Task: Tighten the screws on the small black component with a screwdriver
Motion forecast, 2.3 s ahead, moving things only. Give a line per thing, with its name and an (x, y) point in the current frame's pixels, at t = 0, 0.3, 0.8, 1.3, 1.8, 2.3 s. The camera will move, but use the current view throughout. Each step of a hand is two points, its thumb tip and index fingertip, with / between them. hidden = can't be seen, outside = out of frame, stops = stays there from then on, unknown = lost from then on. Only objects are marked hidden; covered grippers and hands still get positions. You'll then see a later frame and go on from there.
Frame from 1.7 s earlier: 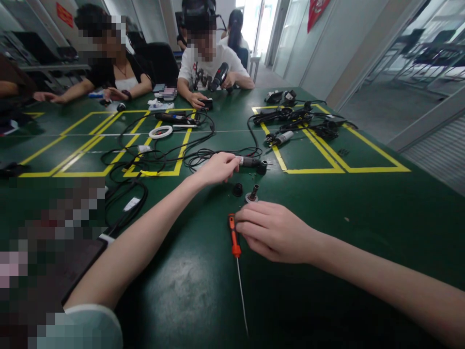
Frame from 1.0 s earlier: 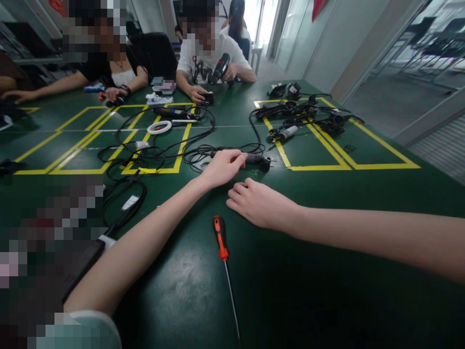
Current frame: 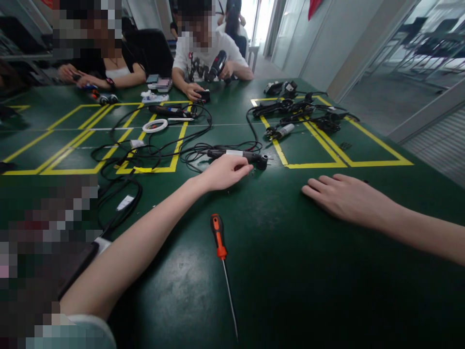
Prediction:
left hand: (251, 169)/(245, 178) (250, 168)/(245, 178) (250, 167)/(244, 177) (256, 163)/(249, 175) (243, 119)/(235, 145) (243, 135)/(237, 154)
right hand: (318, 193)/(301, 190) (334, 200)/(332, 194) (315, 193)/(318, 193) (237, 210)/(226, 205) (220, 203)/(213, 203) (183, 198)/(184, 200)

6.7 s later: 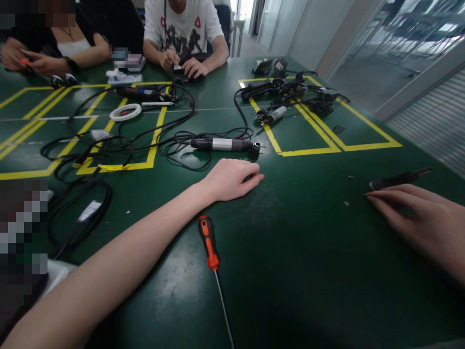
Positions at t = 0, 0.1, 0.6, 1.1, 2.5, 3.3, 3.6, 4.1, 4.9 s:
small black component: (391, 181) (391, 181) (391, 181) (391, 181) (373, 182) (370, 177) (367, 177) stops
left hand: (261, 177)/(248, 183) (261, 177)/(248, 184) (261, 177)/(248, 184) (260, 176)/(246, 185) (352, 181)/(361, 171) (364, 187)/(383, 174) (363, 187)/(375, 178) (366, 188)/(369, 179) (372, 190)/(369, 179)
right hand: (374, 203)/(367, 199) (370, 202)/(367, 200) (366, 202)/(363, 199) (415, 179)/(430, 185) (376, 179)/(372, 177) (388, 173)/(386, 172) (380, 175)/(376, 175) (378, 177)/(371, 180) (377, 178)/(371, 180)

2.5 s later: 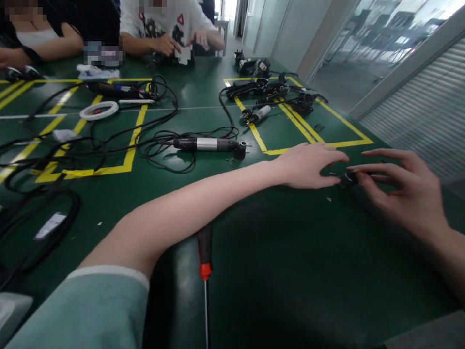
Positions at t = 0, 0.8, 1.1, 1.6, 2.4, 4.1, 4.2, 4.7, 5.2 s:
small black component: (352, 178) (349, 174) (346, 174) (343, 174) (344, 173) (353, 178) (353, 178) (349, 174) (349, 174)
left hand: (333, 179)/(340, 168) (344, 183)/(359, 171) (343, 183)/(353, 174) (345, 184)/(348, 176) (351, 185)/(347, 176) (349, 187)/(354, 176) (347, 186)/(355, 177) (344, 184)/(355, 174) (346, 182)/(354, 172)
right hand: (354, 176)/(350, 173) (364, 170)/(363, 169) (358, 172)/(354, 171) (356, 173)/(350, 176) (355, 174)/(349, 177) (337, 179)/(332, 178) (339, 181)/(333, 182) unknown

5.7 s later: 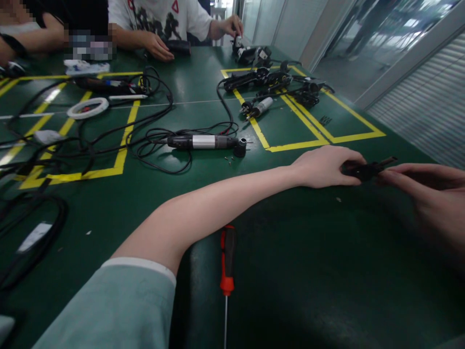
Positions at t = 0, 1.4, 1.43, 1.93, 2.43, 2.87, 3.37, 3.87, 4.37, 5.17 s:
left hand: (357, 179)/(365, 170) (355, 177)/(364, 170) (355, 177)/(364, 170) (355, 177)/(364, 168) (354, 182)/(370, 168) (353, 178)/(362, 170) (350, 174)/(363, 165) stops
right hand: (366, 173)/(390, 177) (371, 180)/(370, 182) (371, 180)/(370, 181) (381, 177)/(377, 178) (349, 172)/(353, 176) (355, 174)/(362, 179) unknown

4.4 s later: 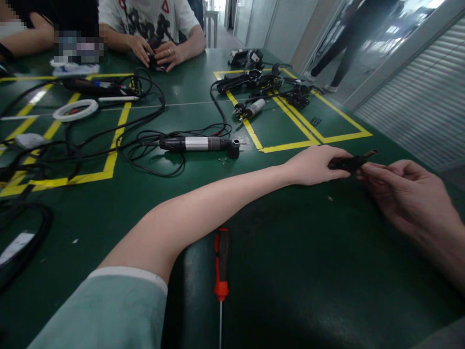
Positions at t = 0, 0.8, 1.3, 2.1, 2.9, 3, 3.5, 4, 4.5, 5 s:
orange and black screwdriver: (221, 288) (221, 288) (221, 288) (221, 288) (221, 288) (221, 288) (221, 288) (216, 283) (286, 264) (402, 163)
small black component: (347, 164) (347, 163) (345, 162) (347, 164) (346, 164) (346, 164) (346, 165) (343, 168) (329, 167) (254, 179)
metal shaft with round flange: (366, 156) (364, 156) (364, 156) (365, 155) (365, 156) (365, 156) (363, 158) (360, 159) (343, 161) (261, 174)
left hand: (341, 171)/(353, 162) (338, 170)/(354, 163) (341, 170)/(349, 163) (339, 168)/(352, 164) (340, 169)/(352, 163) (341, 170)/(352, 163) (341, 178)/(371, 160) (342, 182)/(355, 169) (330, 182)/(335, 172) (266, 195)/(266, 185)
right hand: (358, 172)/(392, 173) (357, 174)/(396, 179) (350, 172)/(389, 182) (349, 167)/(384, 170) (336, 178)/(359, 172) (341, 175)/(362, 174) (253, 258)/(245, 233) (211, 278)/(213, 248) (269, 255)/(246, 228) (414, 125)/(457, 76)

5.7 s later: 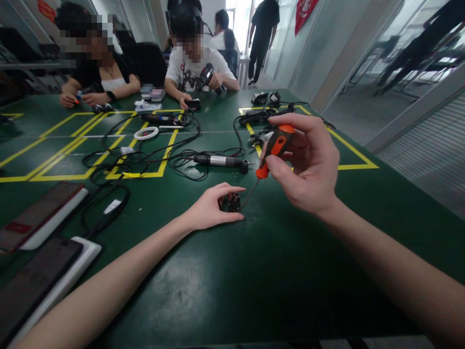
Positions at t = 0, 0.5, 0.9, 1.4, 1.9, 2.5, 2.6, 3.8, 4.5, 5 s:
orange and black screwdriver: (263, 172) (254, 179) (252, 183) (249, 184) (247, 182) (249, 187) (250, 185) stops
left hand: (244, 218)/(245, 196) (242, 214)/(236, 203) (241, 214)/(236, 203) (241, 219)/(239, 203) (235, 217)/(238, 202) (247, 219)/(239, 206) (246, 221)/(238, 208) (245, 216)/(244, 201) stops
right hand: (262, 157)/(264, 125) (255, 173)/(252, 141) (256, 181)/(245, 147) (244, 177)/(236, 144) (245, 177)/(237, 142) (246, 182)/(241, 147) (247, 181)/(243, 146) (244, 178)/(246, 134) (249, 170)/(254, 127) (249, 168)/(245, 147)

